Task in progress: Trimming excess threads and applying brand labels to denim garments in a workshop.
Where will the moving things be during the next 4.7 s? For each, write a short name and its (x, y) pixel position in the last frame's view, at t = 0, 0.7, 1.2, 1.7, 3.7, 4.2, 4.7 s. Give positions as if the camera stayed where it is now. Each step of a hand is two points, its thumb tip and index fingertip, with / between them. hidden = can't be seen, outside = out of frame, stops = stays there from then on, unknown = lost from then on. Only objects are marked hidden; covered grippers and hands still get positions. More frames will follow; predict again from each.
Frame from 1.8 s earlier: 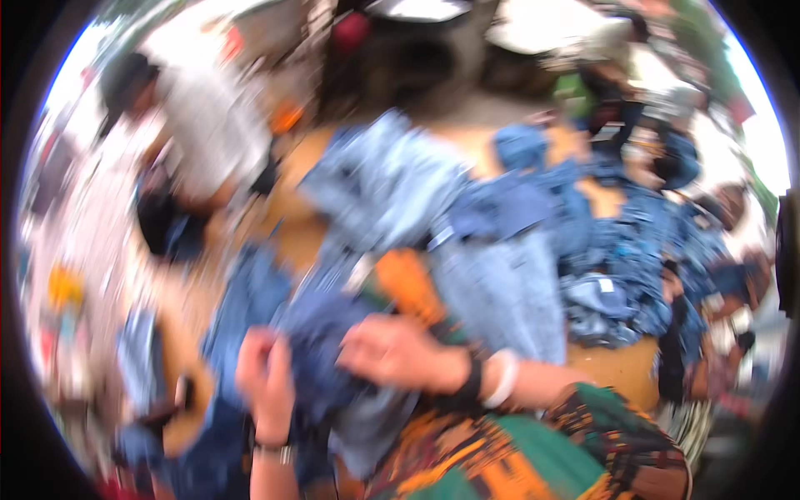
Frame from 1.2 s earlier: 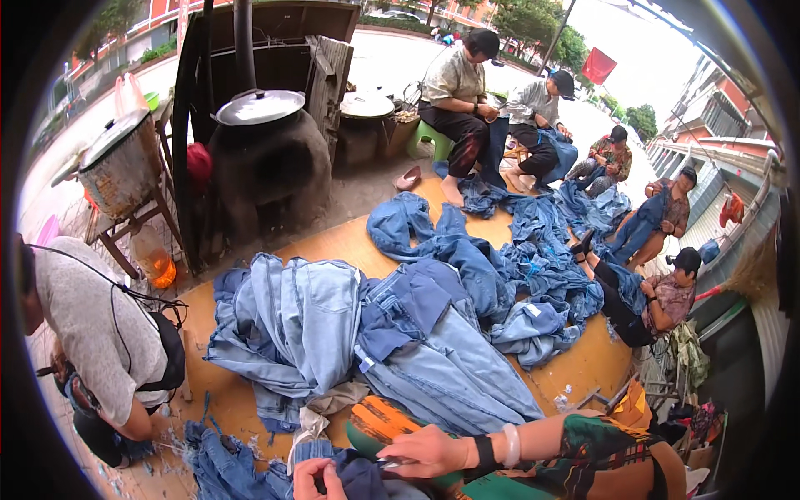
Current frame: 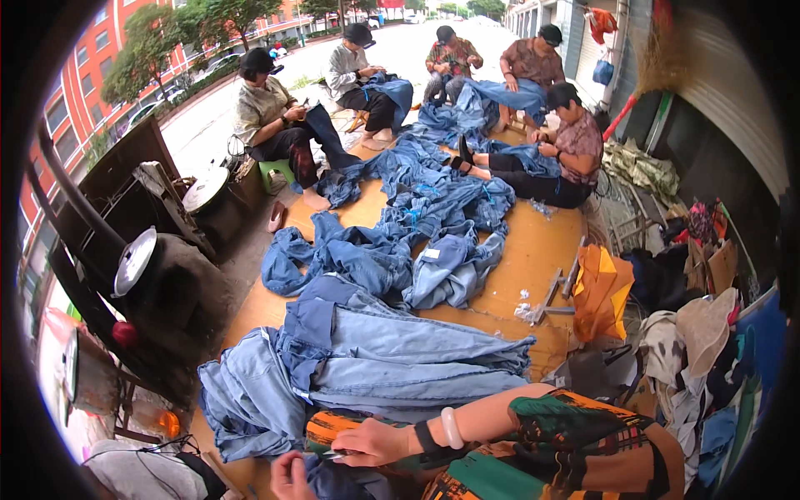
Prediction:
inside-out blue jeans with navy pocket lining: (335, 481) outside stops

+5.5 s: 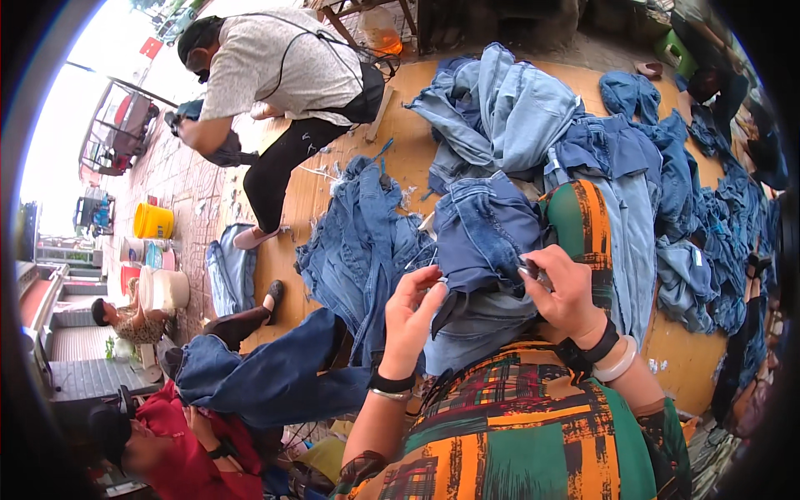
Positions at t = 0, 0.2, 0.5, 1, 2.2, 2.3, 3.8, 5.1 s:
inside-out blue jeans with navy pocket lining: (485, 256) (480, 255) (477, 256) (527, 254) (535, 238) (535, 238) (483, 238) (431, 254)
small metal thread snips: (528, 269) (512, 274) (510, 272) (508, 262) (548, 237) (548, 237) (582, 259) (496, 271)
left hand: (440, 287)/(436, 269) (457, 303)/(448, 277) (454, 308)/(451, 298) (408, 217)/(415, 216) (473, 198)/(465, 192) (473, 199)/(466, 193) (456, 199)/(463, 194) (405, 238)/(404, 233)
right hand: (529, 276)/(531, 258) (506, 282)/(510, 260) (508, 280)/(507, 256) (514, 275)/(517, 252) (548, 250)/(557, 236) (548, 250)/(557, 236) (575, 257)/(582, 251) (489, 276)/(489, 258)

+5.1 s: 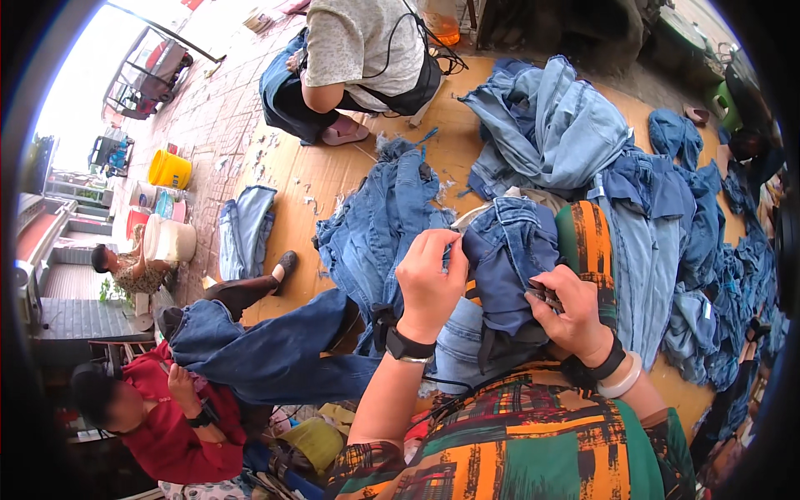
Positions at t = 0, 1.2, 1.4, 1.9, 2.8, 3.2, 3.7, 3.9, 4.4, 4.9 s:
inside-out blue jeans with navy pocket lining: (502, 275) (525, 295) (529, 295) (533, 287) (524, 278) (526, 280) (559, 287) (580, 287) (587, 259) (592, 258)
small metal thread snips: (542, 295) (537, 251) (540, 251) (576, 252) (568, 273) (560, 277) (604, 288) (624, 293) (642, 298) (632, 291)
left hand: (453, 243)/(454, 237) (516, 253)/(525, 247) (521, 255)/(532, 248) (514, 255)/(525, 250) (507, 274)/(509, 250) (514, 282)/(518, 256) (567, 276)/(574, 263) (595, 282)/(601, 271) (624, 290)/(618, 285) (622, 289)/(617, 284)
right hand: (533, 298)/(540, 281) (541, 268)/(544, 232) (545, 267)/(549, 232) (568, 265)/(577, 234) (559, 288)/(570, 257) (550, 291)/(562, 258) (585, 290)/(599, 274) (612, 293)/(623, 281) (637, 298)/(645, 290) (625, 292)/(632, 285)

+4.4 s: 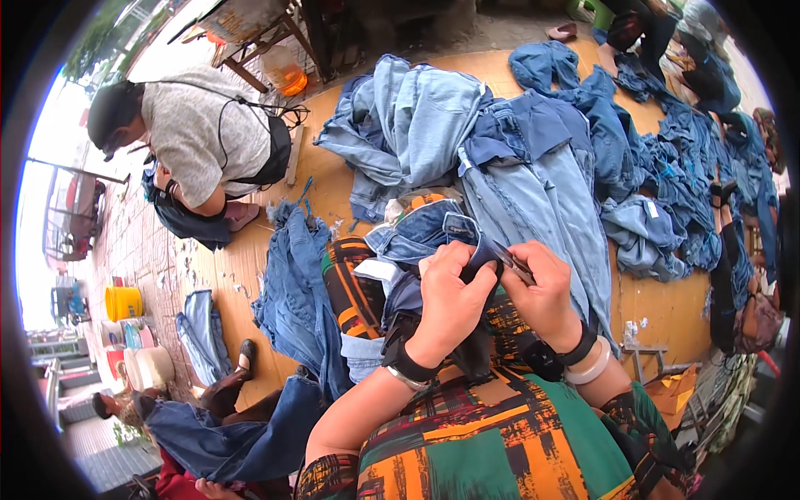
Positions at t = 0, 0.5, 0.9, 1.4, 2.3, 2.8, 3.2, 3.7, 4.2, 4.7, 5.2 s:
inside-out blue jeans with navy pocket lining: (431, 256) (439, 252) (443, 257) (451, 256) (454, 257) (454, 258) (453, 256) (452, 259) (437, 259) (424, 272) (438, 277)
small metal thread snips: (515, 264) (513, 257) (540, 241) (507, 262) (503, 259) (492, 255) (491, 255) (517, 233) (512, 239) (500, 261) (506, 250)
left hand: (490, 266)/(482, 263) (489, 264)/(484, 261) (482, 264)/(479, 259) (474, 253)/(476, 243) (467, 251)/(472, 239) (466, 246)/(469, 236) (465, 246)/(470, 235) (467, 247)/(472, 237) (470, 268)/(466, 251) (476, 293)/(485, 274) (455, 291)/(456, 279)
right hand: (511, 266)/(514, 255) (505, 261)/(510, 251) (532, 239)/(529, 242) (501, 269)/(509, 263) (493, 269)/(505, 256) (485, 269)/(501, 250) (486, 268)/(503, 250) (513, 242)/(519, 240) (501, 249)/(501, 251) (485, 271)/(496, 256) (493, 262)/(494, 257)

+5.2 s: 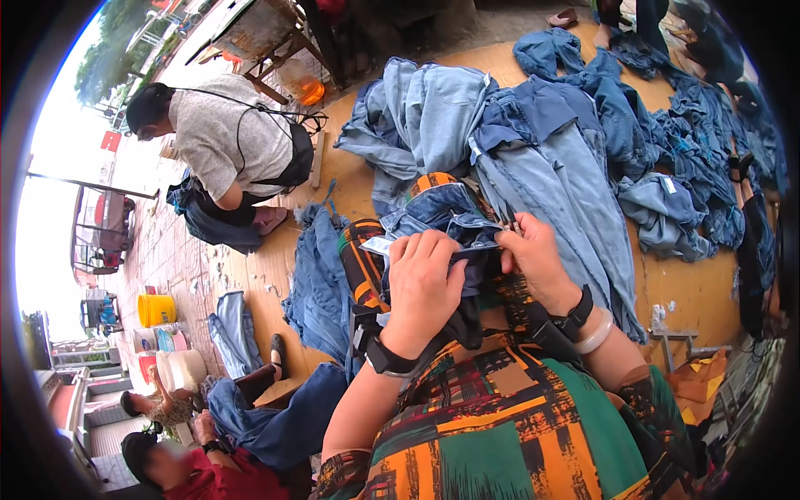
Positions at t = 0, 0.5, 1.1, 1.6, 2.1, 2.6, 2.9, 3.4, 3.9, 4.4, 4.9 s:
inside-out blue jeans with navy pocket lining: (444, 250) (449, 267) (454, 275) (429, 253) (433, 234) (430, 231) (422, 244) (424, 254) (431, 249) stops
small metal thread snips: (510, 222) hidden hidden (460, 199) (463, 198) (472, 195) (474, 209) (483, 217) (491, 216) (504, 199) (485, 243)
left hand: (460, 261)/(458, 249) (461, 267)/(454, 249) (456, 221)/(461, 229) (429, 197)/(434, 203) (434, 233)/(436, 222) (432, 234)/(425, 229) (440, 245)/(442, 257) (445, 244)/(447, 256) (457, 243)/(457, 250) (462, 246)/(460, 249) (470, 241)/(468, 245)
right hand: (497, 234)/(499, 230) (500, 232)/(489, 231) (500, 233)/(483, 228) (455, 212)/(450, 207) (455, 205)/(452, 206) (463, 206)/(463, 205) (461, 219)/(461, 213) (460, 222)/(463, 221) (477, 216)/(473, 215) (498, 211)/(493, 214) (486, 250)/(497, 256)

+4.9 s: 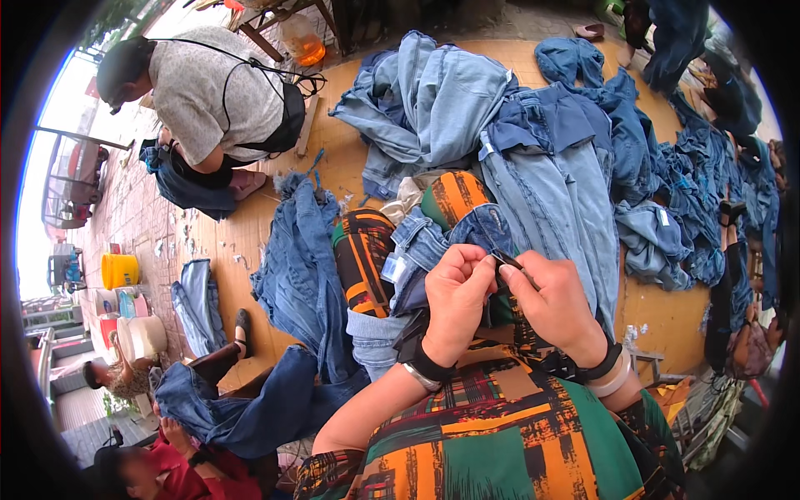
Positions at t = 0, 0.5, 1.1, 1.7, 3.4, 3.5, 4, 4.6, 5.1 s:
inside-out blue jeans with navy pocket lining: (444, 252) (445, 253) (444, 253) (445, 252) (437, 286) (428, 274) (424, 280) (427, 275) (429, 274)
small metal thread snips: (509, 261) (508, 255) (528, 237) (519, 239) (463, 205) (479, 186) (467, 252) (473, 256) (484, 250)
left hand: (491, 256)/(488, 259) (494, 253)/(493, 258) (493, 245)/(493, 249) (487, 254)/(488, 248) (445, 272)/(445, 253) (414, 270)/(426, 254) (423, 284)/(426, 261) (438, 286)/(442, 264) (433, 281)/(438, 262)
right hand: (510, 270)/(519, 277) (510, 266)/(520, 275) (524, 250)/(528, 254) (501, 247)/(512, 237) (459, 217)/(465, 229) (462, 209)/(471, 221) (451, 269)/(461, 262) (458, 275)/(472, 282) (471, 265)/(478, 274)

